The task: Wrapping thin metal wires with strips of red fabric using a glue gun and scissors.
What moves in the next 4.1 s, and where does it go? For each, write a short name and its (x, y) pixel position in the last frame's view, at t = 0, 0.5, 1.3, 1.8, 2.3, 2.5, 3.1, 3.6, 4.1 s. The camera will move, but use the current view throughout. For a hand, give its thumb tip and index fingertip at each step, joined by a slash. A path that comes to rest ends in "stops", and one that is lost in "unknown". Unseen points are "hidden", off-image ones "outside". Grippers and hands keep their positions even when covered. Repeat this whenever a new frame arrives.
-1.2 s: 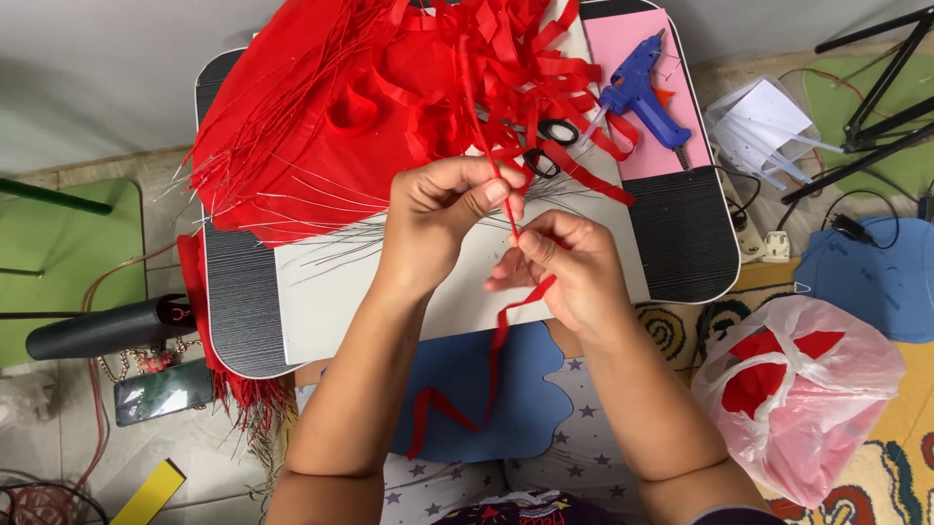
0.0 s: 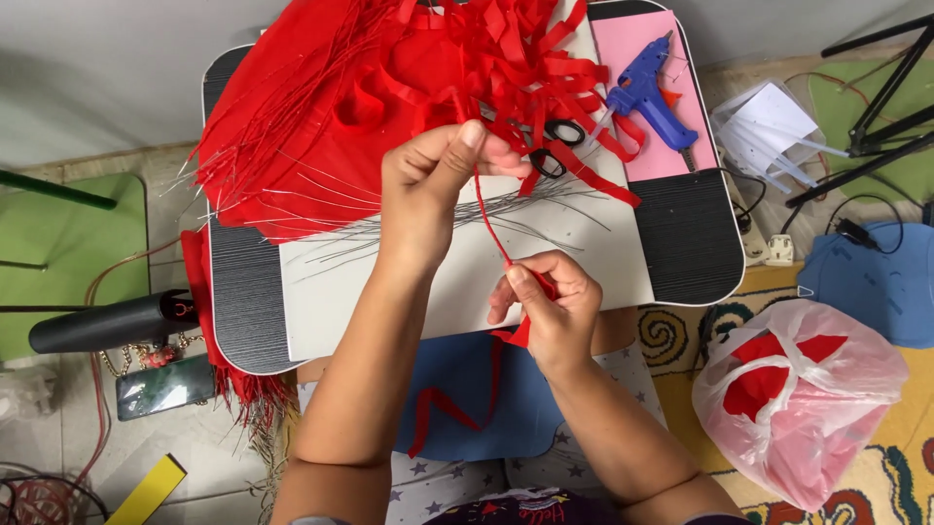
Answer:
thin wire wrapped with red fabric strip: (489, 226) (491, 230) (516, 211) (500, 220) (507, 219) (514, 222) (521, 215) (507, 215) (522, 209)
left hand: (479, 126)/(509, 144) (494, 152)/(521, 167) (508, 210)/(489, 188) (433, 142)/(471, 143) (479, 152)/(509, 167) (498, 172)/(526, 188) (524, 193)/(543, 204) (503, 185)/(520, 187) (499, 187)/(514, 179)
right hand: (518, 268)/(513, 268) (506, 262)/(497, 268) (544, 244)/(542, 244) (539, 256)/(538, 256) (535, 258)/(535, 261) (536, 256)/(535, 257) (530, 232)/(530, 232) (518, 223)/(510, 230) (529, 215)/(524, 222)

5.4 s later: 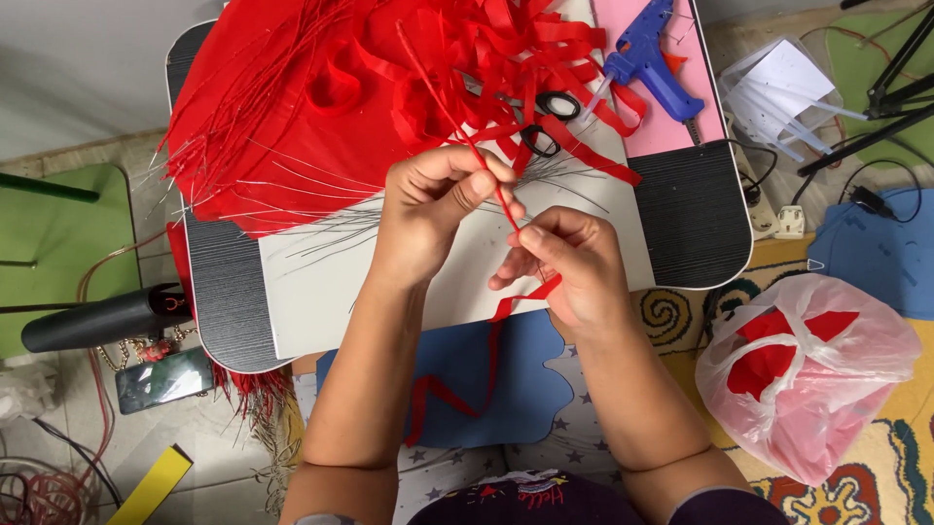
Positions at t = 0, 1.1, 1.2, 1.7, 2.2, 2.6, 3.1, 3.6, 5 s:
thin wire wrapped with red fabric strip: (505, 207) (522, 210) (521, 211) (478, 99) (467, 75) (459, 86) (466, 98) stops
left hand: (497, 178)/(511, 176) (523, 204)/(535, 194) (522, 201)/(540, 186) (481, 75)/(482, 73) (475, 59)/(471, 38) (471, 63)/(463, 72) (457, 60)/(472, 51) (469, 63)/(457, 83) (462, 70)/(471, 71)
right hand: (527, 233)/(516, 244) (536, 226)/(528, 241) (531, 234)/(523, 246) (480, 125)/(481, 138) (461, 93)/(465, 100) (456, 99)/(456, 106) (468, 104)/(466, 114) (465, 105)/(468, 111) (469, 112)/(473, 113)

